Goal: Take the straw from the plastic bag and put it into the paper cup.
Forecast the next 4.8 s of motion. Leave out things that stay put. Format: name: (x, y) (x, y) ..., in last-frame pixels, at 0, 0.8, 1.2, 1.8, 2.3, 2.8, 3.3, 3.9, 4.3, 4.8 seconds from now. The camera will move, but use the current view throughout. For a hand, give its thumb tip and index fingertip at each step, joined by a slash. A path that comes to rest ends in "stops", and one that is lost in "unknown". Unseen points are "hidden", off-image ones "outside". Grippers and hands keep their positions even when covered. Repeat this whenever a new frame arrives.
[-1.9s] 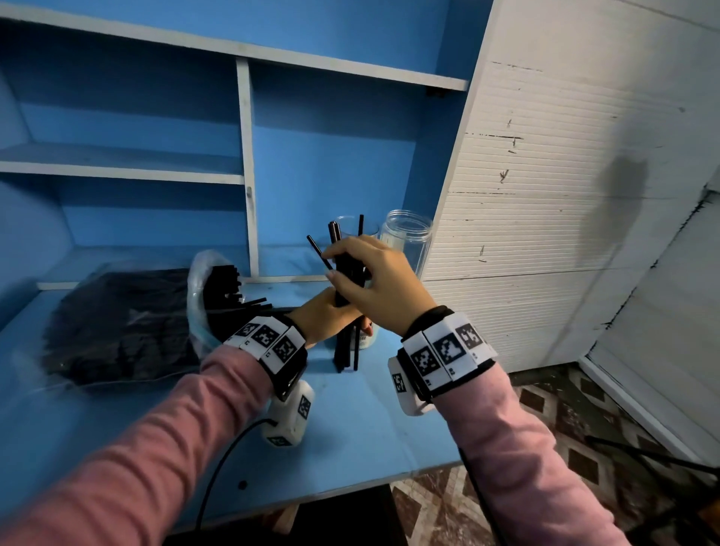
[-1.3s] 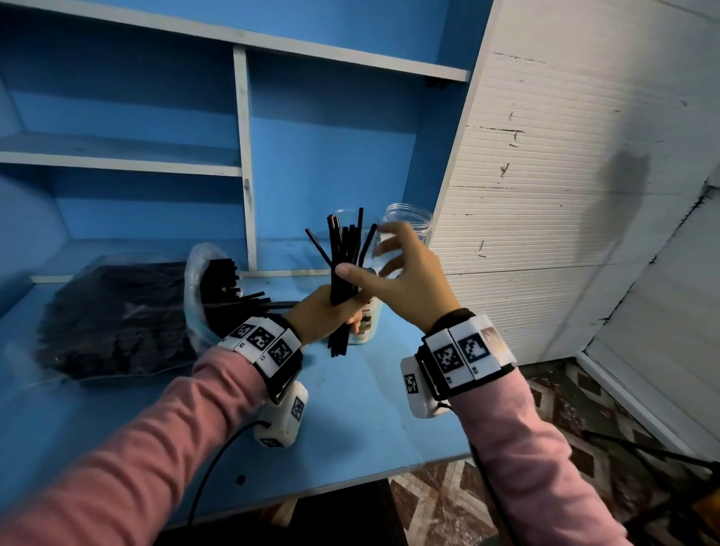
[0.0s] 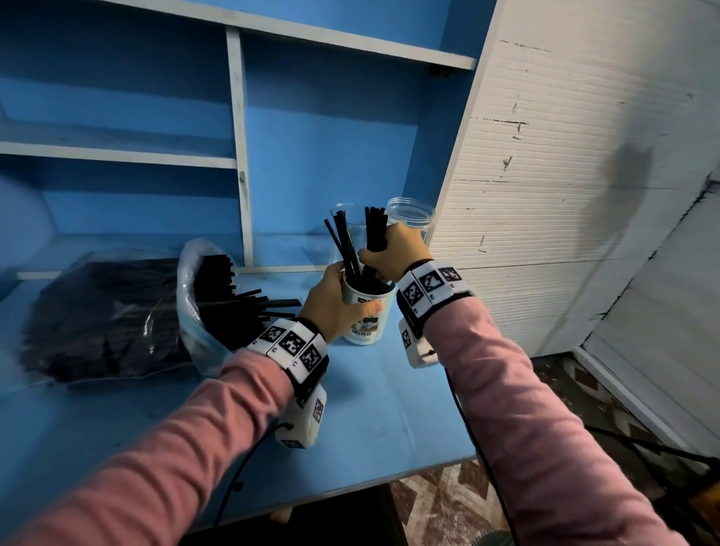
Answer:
bundle of black straws: (374, 261) (353, 257) stops
bundle of black straws: hidden hidden hidden (224, 299) (221, 283) (223, 281) (229, 283) (233, 285) (232, 287) (247, 296)
left hand: (380, 304)/(353, 267) (331, 289)/(332, 257) (226, 273)/(224, 249) (191, 291)/(203, 268) (183, 271)/(187, 239) (178, 266)/(182, 231) (178, 267)/(181, 233) (174, 267)/(177, 234) (169, 267)/(174, 233) (188, 277)/(194, 246)
right hand: (364, 252)/(375, 257) (406, 194)/(395, 188) (262, 259)/(259, 250) (219, 307)/(215, 292) (227, 282)/(227, 272) (249, 279)/(240, 252) (270, 271)/(256, 263) (268, 273)/(261, 263) (264, 276)/(255, 265) (275, 289)/(269, 278)

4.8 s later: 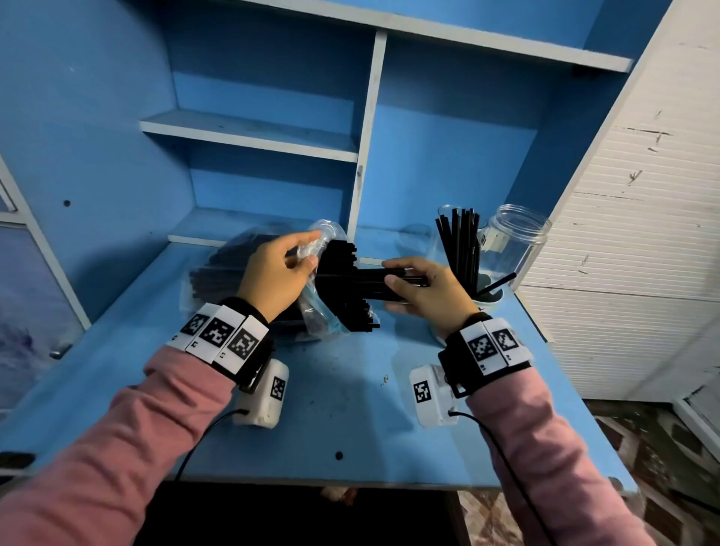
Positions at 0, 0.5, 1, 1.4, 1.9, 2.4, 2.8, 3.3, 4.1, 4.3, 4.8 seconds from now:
bundle of black straws: (360, 283) (353, 282) (379, 271) (398, 259) (383, 241) (433, 179) (433, 235) (430, 246) (419, 293) (415, 288) (414, 296)
left hand: (312, 257)/(320, 230) (313, 259)/(319, 232) (345, 255)/(344, 220) (383, 281)/(377, 265) (375, 254)/(360, 265) (431, 209)/(408, 228) (459, 250)/(446, 265) (450, 243)/(449, 255) (452, 283)/(445, 303) (445, 277)/(429, 299) (437, 291)/(439, 305)
right hand: (386, 280)/(383, 269) (377, 286)/(376, 273) (415, 265)/(412, 252) (426, 251)/(421, 237) (410, 224)/(409, 193) (451, 120)/(463, 75) (438, 163)/(438, 138) (437, 185)/(437, 168) (433, 223)/(428, 225) (428, 225)/(421, 210) (433, 238)/(428, 216)

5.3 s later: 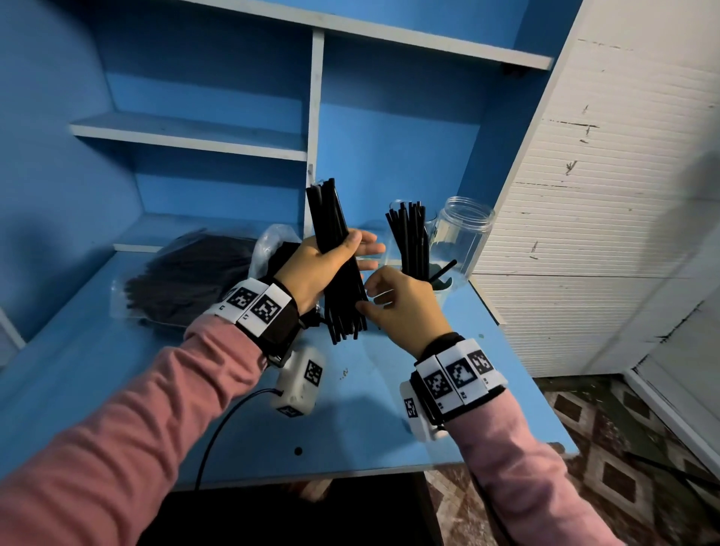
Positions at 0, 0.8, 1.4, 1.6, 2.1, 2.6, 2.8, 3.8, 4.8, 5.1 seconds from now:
bundle of black straws: (336, 261) (319, 262) (346, 220) (362, 225) (369, 252) (367, 286) (367, 285) (329, 231) (306, 205) (276, 188)
left hand: (357, 232)/(374, 241) (340, 232)/(354, 239) (367, 210)/(384, 211) (379, 222)/(382, 226) (400, 230)/(400, 256) (396, 282)/(399, 278) (394, 287)/(399, 284) (351, 214)/(365, 217) (322, 175)/(336, 175) (286, 156)/(301, 157)
right hand: (359, 302)/(369, 292) (373, 287)/(373, 289) (388, 249)/(381, 243) (391, 225)/(398, 219) (398, 183)/(404, 177) (371, 227)/(360, 211) (370, 230)/(361, 216) (327, 300)/(347, 297) (380, 306)/(376, 303) (384, 311)/(381, 301)

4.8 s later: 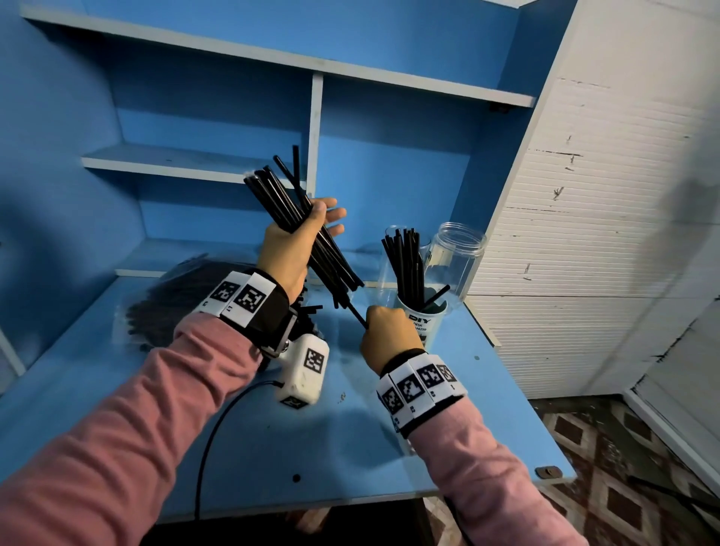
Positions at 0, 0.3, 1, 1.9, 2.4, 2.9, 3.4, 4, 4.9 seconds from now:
bundle of black straws: (306, 233) (277, 217) (348, 243) (374, 313) (352, 286) (342, 263) (339, 261) (308, 233) (361, 276)
left hand: (321, 205)/(334, 205) (287, 188)/(302, 189) (370, 238)/(365, 258) (404, 314)/(408, 307) (372, 270)/(386, 270) (361, 245)/(378, 250) (358, 242)/(373, 246) (319, 202)/(335, 205) (390, 264)/(388, 281)
right hand: (377, 329)/(373, 326) (381, 334)/(378, 324) (379, 219)/(388, 233) (363, 265)/(358, 248) (380, 273)/(382, 270) (369, 317)/(358, 316) (352, 318)/(356, 316) (380, 336)/(376, 336) (384, 215)/(391, 247)

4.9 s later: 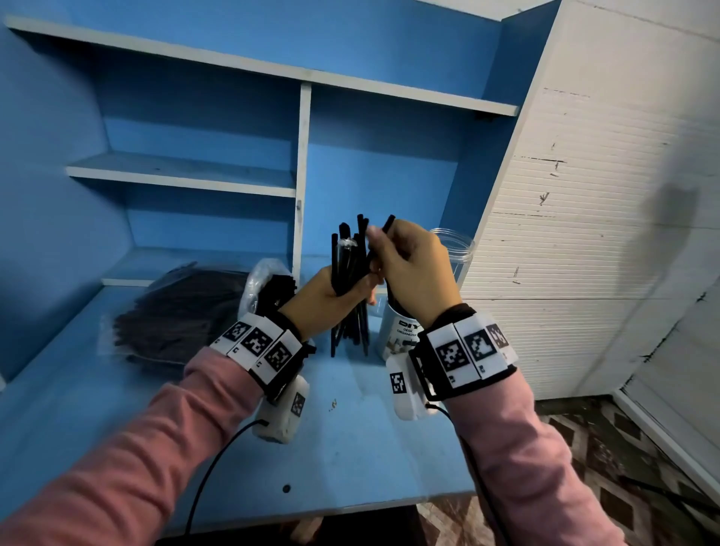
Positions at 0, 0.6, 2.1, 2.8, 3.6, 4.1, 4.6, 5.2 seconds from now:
bundle of black straws: (350, 284) (360, 322) (341, 291) (331, 267) (267, 219) (328, 247) (362, 290) (365, 326)
left hand: (379, 271)/(377, 288) (385, 330)/(382, 334) (363, 287)/(373, 294) (354, 264)/(366, 274) (287, 205)/(303, 215) (351, 243)/(359, 255) (384, 291)/(388, 304) (401, 343)/(392, 344)
right hand: (372, 223)/(379, 255) (346, 278)/(337, 252) (367, 284)/(371, 283) (334, 320)/(342, 324) (355, 333)/(360, 337) (354, 247)/(361, 248) (395, 203)/(375, 203) (350, 275)/(347, 270)

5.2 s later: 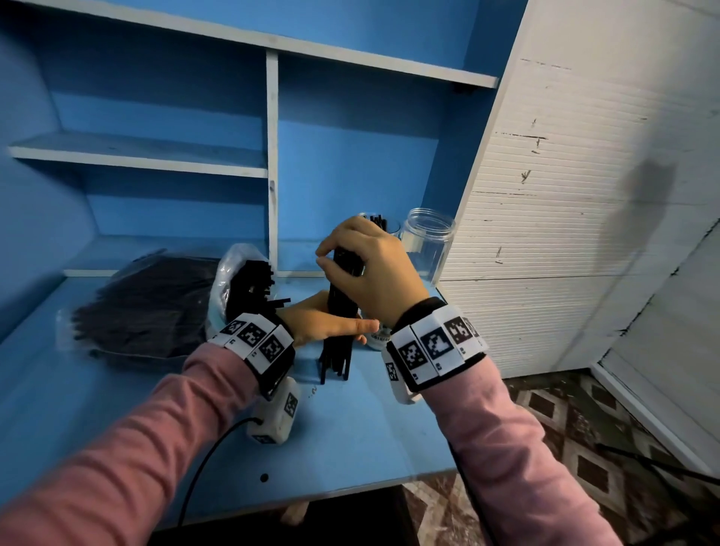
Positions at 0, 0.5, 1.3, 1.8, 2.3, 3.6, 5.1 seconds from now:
bundle of black straws: (341, 310) (341, 311) (375, 251) (436, 214) (430, 234) (404, 253) (396, 270)
left hand: (379, 326)/(371, 327) (381, 331)/(367, 345) (388, 289)/(384, 285) (399, 318)/(364, 262) (402, 320)/(381, 278) stops
right hand: (323, 256)/(320, 252) (320, 267)/(324, 249) (351, 244)/(383, 252) (431, 191)/(449, 205) (425, 217)/(439, 225) (393, 243)/(398, 247) (392, 222)/(395, 198)

